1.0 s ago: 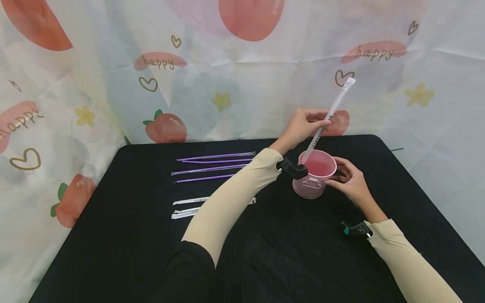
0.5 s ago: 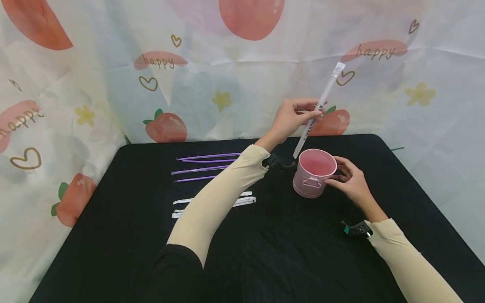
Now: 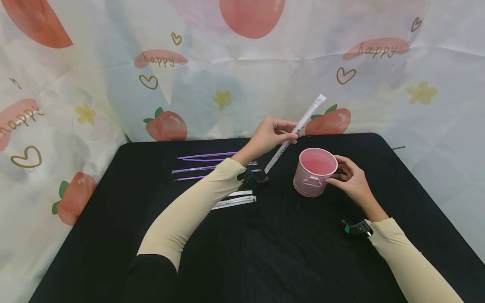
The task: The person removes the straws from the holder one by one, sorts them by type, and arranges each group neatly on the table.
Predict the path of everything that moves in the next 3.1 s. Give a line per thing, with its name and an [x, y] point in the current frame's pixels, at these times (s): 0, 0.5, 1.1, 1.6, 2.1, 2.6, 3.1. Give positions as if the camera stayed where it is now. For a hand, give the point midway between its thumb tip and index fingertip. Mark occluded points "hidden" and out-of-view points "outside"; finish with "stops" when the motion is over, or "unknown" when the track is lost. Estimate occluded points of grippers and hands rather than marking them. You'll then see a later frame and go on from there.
white paper-wrapped straw: [294, 133] [268, 155] [240, 180] [229, 197] [222, 209] stops
left hand: [308, 132] [282, 155] [256, 180] [245, 196] [241, 209] stops

